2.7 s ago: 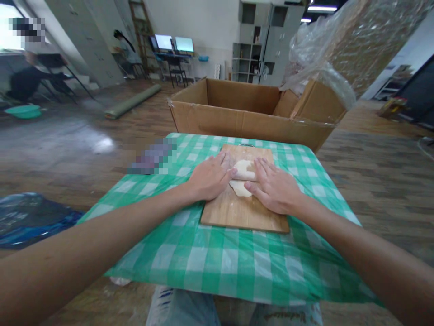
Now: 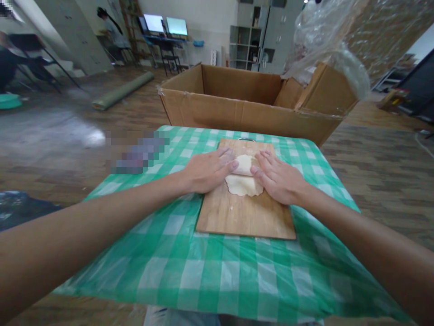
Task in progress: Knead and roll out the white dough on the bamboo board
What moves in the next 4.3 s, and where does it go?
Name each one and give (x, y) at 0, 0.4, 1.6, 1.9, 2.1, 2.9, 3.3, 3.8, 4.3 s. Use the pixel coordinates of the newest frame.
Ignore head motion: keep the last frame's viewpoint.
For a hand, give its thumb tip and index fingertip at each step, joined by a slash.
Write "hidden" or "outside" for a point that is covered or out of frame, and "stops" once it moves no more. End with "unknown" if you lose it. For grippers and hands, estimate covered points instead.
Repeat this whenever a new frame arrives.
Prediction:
wooden rolling pin: (244, 170) (242, 161) (244, 166) (247, 169) (248, 163) (252, 156) (250, 159) (250, 171) (246, 159)
left hand: (237, 163)/(233, 153) (238, 145)/(233, 135) (237, 156)/(232, 141) (239, 158)/(239, 148) (245, 151)/(243, 139) (253, 134)/(244, 122) (248, 148)/(244, 138) (243, 170)/(241, 157) (241, 149)/(234, 136)
right hand: (252, 170)/(254, 157) (249, 153)/(256, 139) (255, 162)/(258, 153) (249, 184)/(259, 164) (261, 169)/(260, 157) (266, 150)/(262, 143) (261, 154)/(265, 142) (257, 177)/(266, 155) (253, 151)/(257, 141)

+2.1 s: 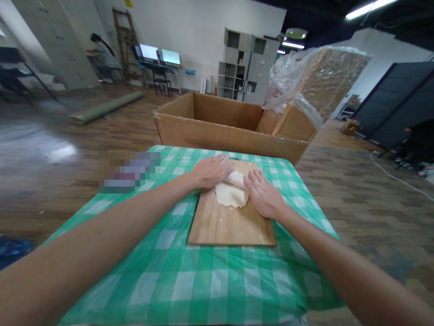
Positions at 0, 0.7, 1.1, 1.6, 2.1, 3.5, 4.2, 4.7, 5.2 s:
wooden rolling pin: (235, 180) (239, 174) (237, 176) (237, 187) (233, 177) (234, 177) (241, 179) (244, 173) (243, 171)
left hand: (233, 170)/(231, 159) (240, 156)/(232, 144) (235, 167)/(232, 158) (231, 186)/(229, 175) (229, 168)/(223, 157) (230, 171)/(225, 161) (238, 171)/(241, 161) (246, 161)/(240, 149) (244, 158)/(234, 147)
right hand: (246, 185)/(246, 175) (251, 169)/(247, 162) (246, 172)/(249, 162) (243, 192)/(250, 173) (240, 170)/(243, 161) (241, 177)/(243, 167) (247, 188)/(245, 181) (254, 173)/(251, 166) (254, 167)/(251, 163)

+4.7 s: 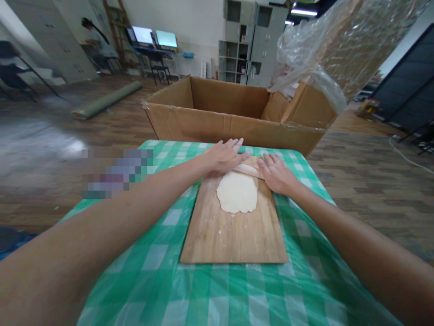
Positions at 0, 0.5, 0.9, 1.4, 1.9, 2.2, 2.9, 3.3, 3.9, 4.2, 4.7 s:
wooden rolling pin: (248, 169) (246, 166) (244, 171) (249, 173) (252, 170) (246, 174) (237, 174) (231, 166) (233, 169) (237, 177) (240, 192)
left hand: (249, 156)/(243, 140) (247, 152)/(236, 139) (241, 158)/(238, 154) (248, 156)/(246, 150) (251, 154)/(248, 150) (238, 166)/(235, 163) (232, 180)/(223, 164) (223, 159)/(217, 153) (225, 164)/(222, 161) (229, 179)/(227, 172) (234, 181)/(228, 166)
right hand: (260, 169)/(256, 161) (259, 161)/(256, 157) (258, 184)/(257, 172) (255, 191)/(260, 175) (262, 181)/(264, 168) (260, 182)/(256, 171) (246, 165)/(247, 154) unknown

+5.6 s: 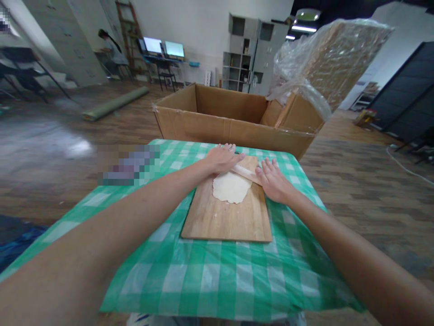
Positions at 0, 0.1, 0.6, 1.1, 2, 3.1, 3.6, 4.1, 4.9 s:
wooden rolling pin: (247, 173) (243, 175) (229, 186) (225, 183) (223, 174) (233, 179) (233, 174) (233, 192) (232, 206)
left hand: (245, 157)/(239, 151) (241, 160)/(238, 156) (217, 190)/(216, 172) (218, 198)/(211, 176) (216, 167)/(215, 158) (231, 170)/(227, 158) (234, 161)/(231, 155) (228, 194)/(223, 173) (218, 242)/(219, 198)
right hand: (258, 177)/(255, 169) (254, 179)/(255, 168) (235, 212)/(245, 183) (235, 196)/(242, 173) (232, 169)/(239, 157) (239, 185)/(246, 172) (242, 170)/(243, 162) (235, 215)/(244, 186) (230, 265)/(241, 209)

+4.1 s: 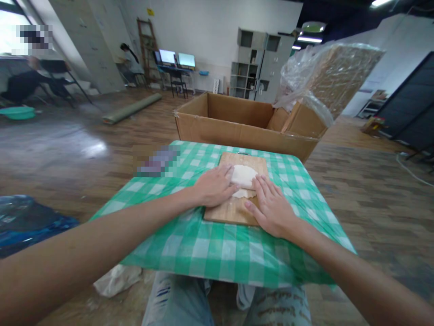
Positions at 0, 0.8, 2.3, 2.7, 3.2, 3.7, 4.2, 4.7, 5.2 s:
wooden rolling pin: (244, 185) (244, 194) (239, 194) (240, 197) (240, 184) (240, 189) (242, 198) (239, 184) (239, 186)
left hand: (240, 186)/(235, 169) (233, 223)/(233, 188) (237, 188)/(235, 171) (237, 192)/(233, 174) (234, 170)/(237, 166) (239, 179)/(235, 166) (240, 194)/(235, 175) (243, 164)/(243, 159) (248, 165)/(250, 157)
right hand: (246, 203)/(254, 180) (243, 240)/(252, 198) (247, 194)/(245, 180) (246, 201)/(244, 183) (247, 170)/(245, 163) (246, 182)/(248, 169) (247, 199)/(250, 179) unknown

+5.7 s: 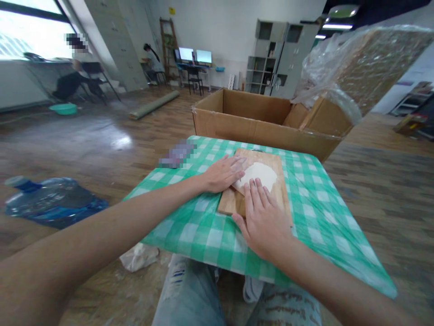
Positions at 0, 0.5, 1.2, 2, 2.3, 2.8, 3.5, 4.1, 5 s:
wooden rolling pin: (242, 189) (244, 184) (270, 153) (272, 147) (278, 110) (279, 145) (256, 154) (258, 168) (253, 171)
flat white dough: (258, 179) (258, 179) (258, 177) (261, 176) (264, 152) (257, 175) (257, 184) (257, 188) (257, 188)
left hand: (244, 174)/(248, 163) (197, 117)/(208, 120) (259, 192)/(254, 163) (254, 185)/(253, 163) (244, 168)/(242, 156) (255, 180)/(259, 165) (254, 188)/(258, 176) (242, 162)/(248, 155) (249, 158)/(246, 151)
right hand: (235, 214)/(245, 185) (265, 191)/(267, 193) (264, 168)/(273, 167) (272, 163)/(276, 163) (270, 138)/(279, 137) (276, 168)/(281, 171) (260, 173)/(262, 172) (272, 170)/(278, 179) (259, 159)/(260, 158)

